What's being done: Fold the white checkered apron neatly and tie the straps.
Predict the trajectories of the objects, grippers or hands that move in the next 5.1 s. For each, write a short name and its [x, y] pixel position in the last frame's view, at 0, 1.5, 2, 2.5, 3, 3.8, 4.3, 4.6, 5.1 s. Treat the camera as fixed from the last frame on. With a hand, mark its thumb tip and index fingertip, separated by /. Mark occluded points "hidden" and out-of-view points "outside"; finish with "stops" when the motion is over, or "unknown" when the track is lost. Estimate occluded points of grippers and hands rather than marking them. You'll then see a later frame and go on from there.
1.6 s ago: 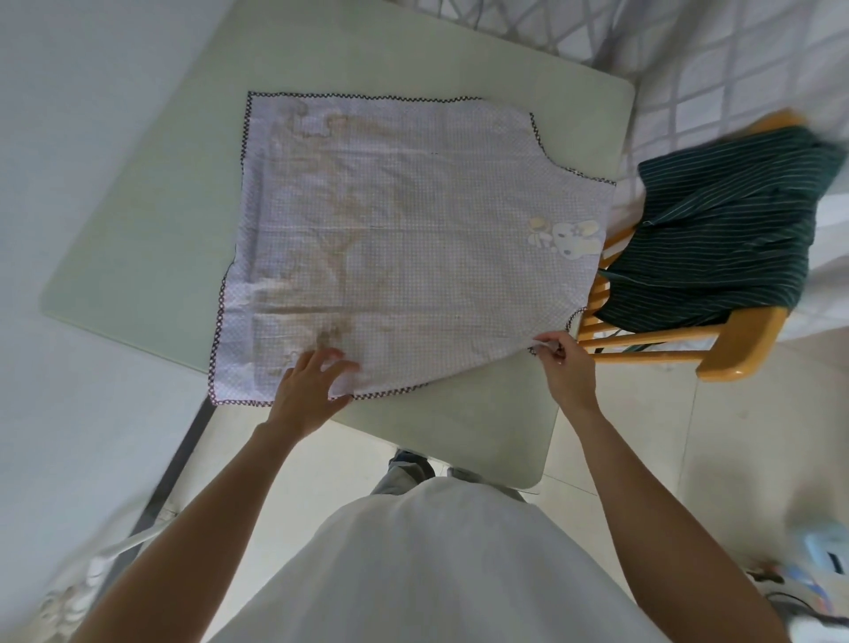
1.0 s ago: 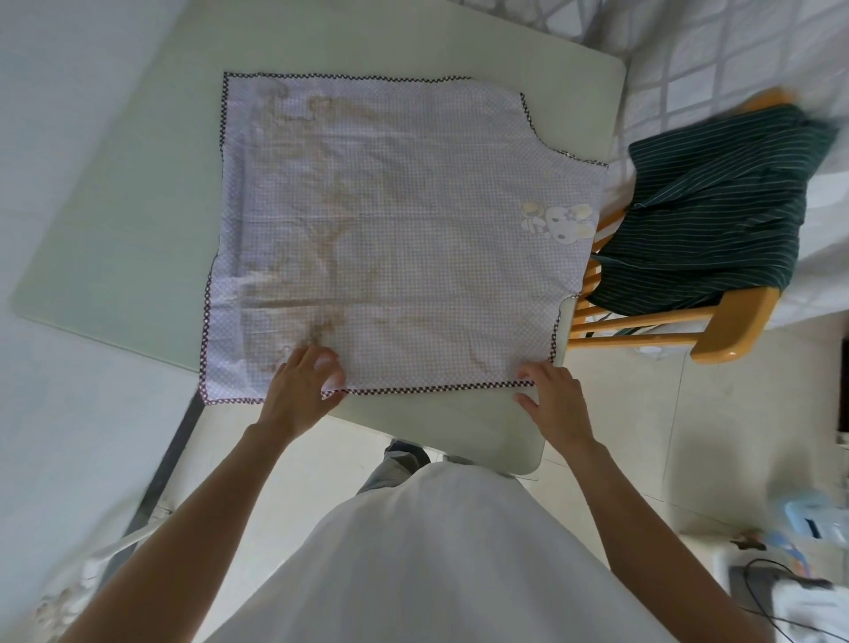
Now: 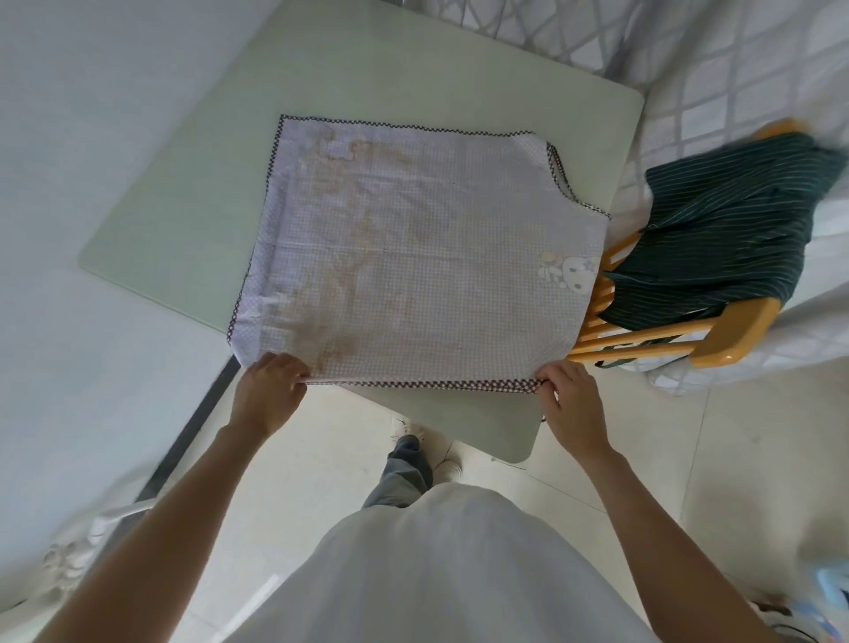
checkered apron with rabbit print: [414, 259] [421, 214] [422, 208] [430, 203] [419, 194] [418, 199] [416, 201] [415, 196] [422, 208]
left hand: [291, 391]/[300, 383] [323, 134]/[324, 137] [325, 135]/[323, 128] [284, 232]/[253, 215] [246, 240]/[248, 235] [250, 265]/[245, 262] [248, 258]/[243, 262] [299, 238]/[291, 226] [473, 285]/[481, 279]
right hand: [545, 377]/[542, 389] [551, 152]/[547, 162] [542, 156]/[551, 148] [383, 253]/[390, 225] [381, 267]/[391, 235] [381, 266]/[392, 235] [379, 267]/[391, 236] [406, 254]/[413, 240] [569, 286]/[598, 283]

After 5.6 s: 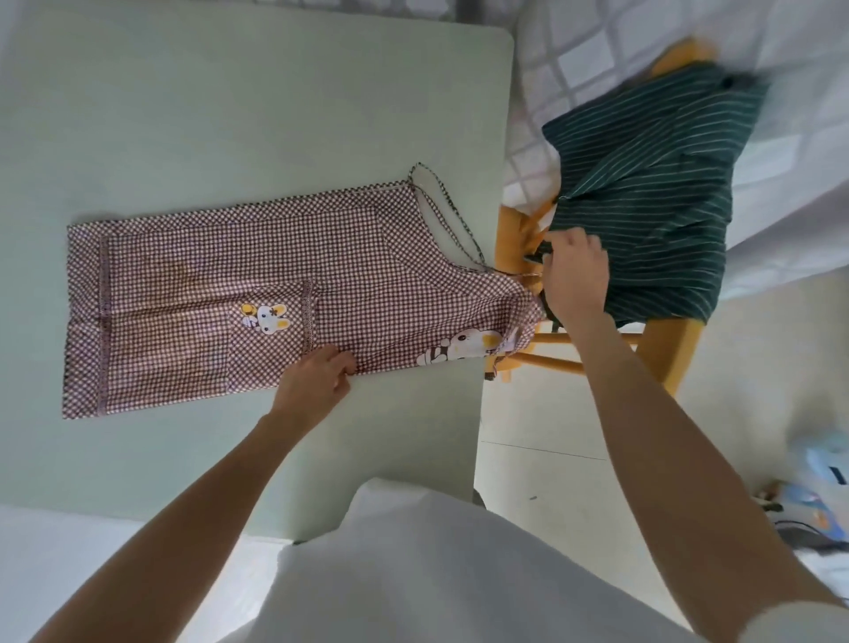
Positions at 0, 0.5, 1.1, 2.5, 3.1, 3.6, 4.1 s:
checkered apron with rabbit print: [295, 298] [293, 301] [294, 300] [262, 300] [212, 335] [248, 301] [254, 297]
left hand: [341, 383]/[346, 377] [363, 383]/[367, 378] [365, 383]/[368, 377] [184, 407]/[187, 384] [91, 372]/[92, 364] [117, 272]/[120, 264] [146, 281]/[152, 256]
right hand: [551, 254]/[551, 238] [488, 340]/[494, 348] [555, 313]/[560, 279] [320, 378]/[319, 370] [254, 363]/[290, 347] [347, 256]/[366, 266] [348, 268]/[360, 245]

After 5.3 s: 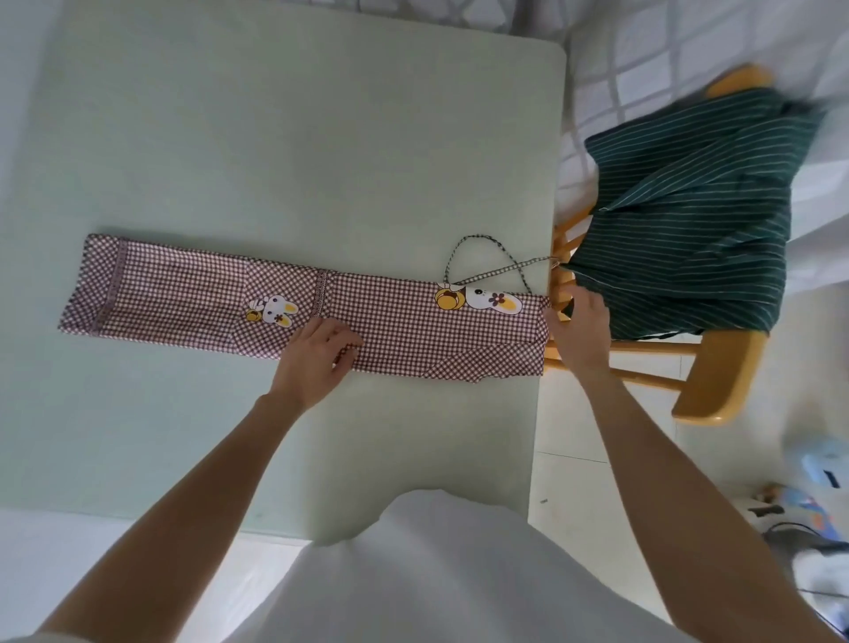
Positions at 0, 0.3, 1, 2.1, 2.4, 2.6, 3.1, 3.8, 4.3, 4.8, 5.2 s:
checkered apron with rabbit print: [318, 314] [319, 315] [326, 319] [399, 320] [401, 320] [403, 316] [424, 312] [330, 317] [351, 354] stops
left hand: [357, 349]/[356, 340] [377, 362]/[378, 322] [122, 324]/[97, 333] [406, 366]/[416, 345] [297, 372]/[242, 347] [308, 362]/[281, 340] [326, 355]/[329, 314] [203, 377]/[221, 346] [225, 414]/[251, 381] [221, 382]/[233, 349] [236, 322]/[239, 314]
right hand: [548, 309]/[564, 292] [464, 352]/[466, 328] [255, 350]/[283, 282] [437, 332]/[456, 329] [439, 333]/[457, 321] [446, 331]/[460, 318] [492, 337]/[497, 327] [418, 326]/[419, 328] [457, 345]/[469, 347] [454, 340]/[475, 336] [357, 402]/[350, 381]

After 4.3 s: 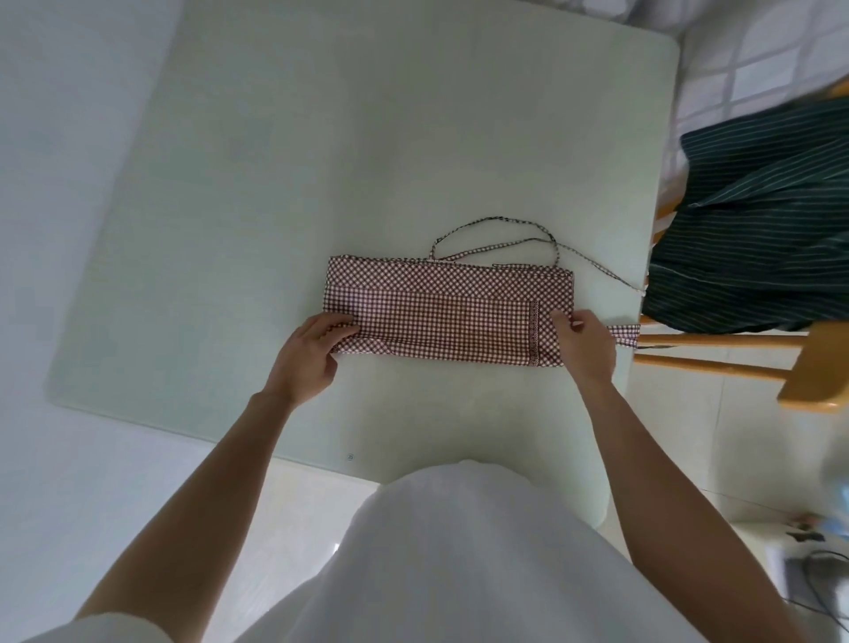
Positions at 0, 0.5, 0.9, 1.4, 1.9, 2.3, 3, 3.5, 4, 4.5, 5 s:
checkered apron with rabbit print: [451, 313] [451, 309] [452, 309] [502, 291] [542, 251] [567, 236] [555, 249] [555, 249] [541, 273] [540, 256] [530, 265]
left hand: [324, 358]/[352, 329] [329, 324]/[344, 294] [345, 270]/[346, 264] [378, 368]/[406, 354] [476, 233]/[485, 230] [579, 161]/[588, 161] [573, 191]/[575, 163] [489, 298]/[518, 246] [494, 299]/[492, 288] [507, 243]/[489, 239] [517, 254]/[518, 232]
right hand: [558, 314]/[565, 319] [558, 308]/[577, 306] [455, 359]/[446, 339] [523, 334]/[518, 318] [514, 348]/[525, 324] [572, 300]/[570, 301] [558, 306]/[584, 293] [528, 324]/[560, 293] [571, 322]/[569, 314] [588, 244]/[600, 240] [557, 289]/[568, 274]

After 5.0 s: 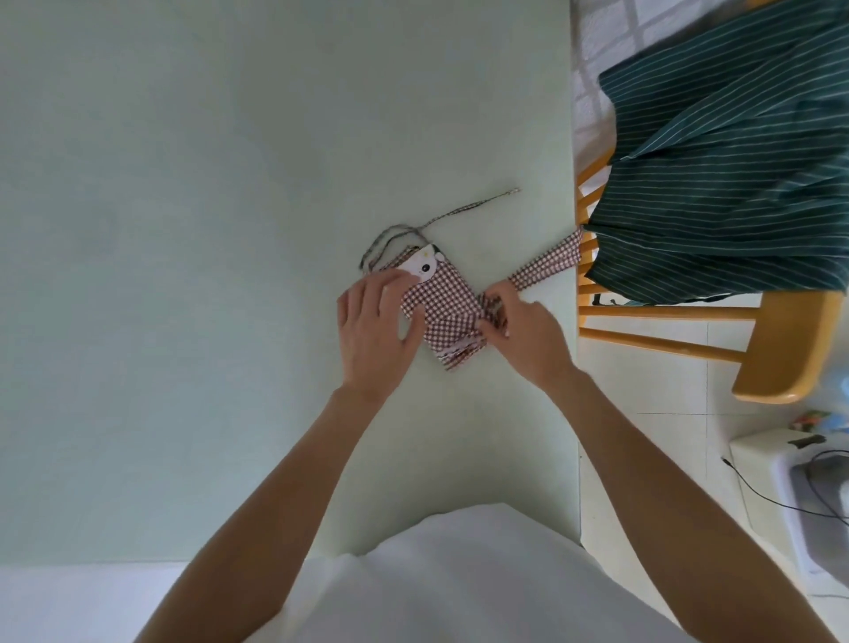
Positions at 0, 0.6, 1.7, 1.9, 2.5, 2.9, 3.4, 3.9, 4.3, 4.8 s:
checkered apron with rabbit print: [438, 304] [434, 328] [447, 383] [448, 379] [483, 315] [489, 331] [467, 394] [439, 368] [451, 334] [443, 394]
left hand: [416, 303]/[409, 279] [427, 344]/[408, 295] [421, 397]/[426, 374] [427, 391]/[428, 364] [471, 383]/[476, 374] [400, 398]/[403, 396] [394, 401]/[396, 395] [433, 412]/[440, 423] [446, 413]/[445, 382] [381, 402]/[389, 403]
right hand: [477, 318]/[488, 295] [456, 332]/[455, 311] [472, 396]/[470, 365] [475, 390]/[471, 357] [505, 340]/[498, 347] [512, 358]/[515, 372] [505, 381]/[509, 366] [463, 397]/[452, 377] [477, 365]/[472, 335] [476, 412]/[462, 391]

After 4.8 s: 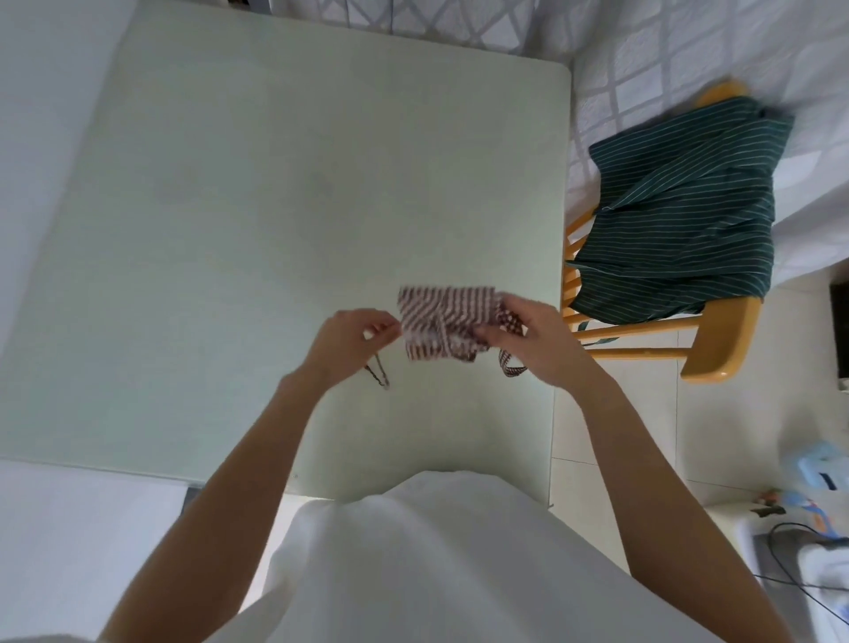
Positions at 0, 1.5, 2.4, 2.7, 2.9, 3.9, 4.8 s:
checkered apron with rabbit print: [451, 320] [414, 278] [413, 288] [396, 284] [385, 298] [385, 322] [377, 319]
left hand: [397, 329]/[403, 333] [425, 337]/[410, 332] [370, 317]/[364, 319] [364, 297]/[362, 296] [330, 280]/[344, 283] [355, 309]/[359, 322] [336, 321]/[335, 337]
right hand: [478, 325]/[469, 309] [398, 298]/[403, 278] [413, 304]/[399, 298] [381, 304]/[380, 295] [363, 302]/[377, 310] [370, 311]/[367, 308] [377, 310]/[375, 302]

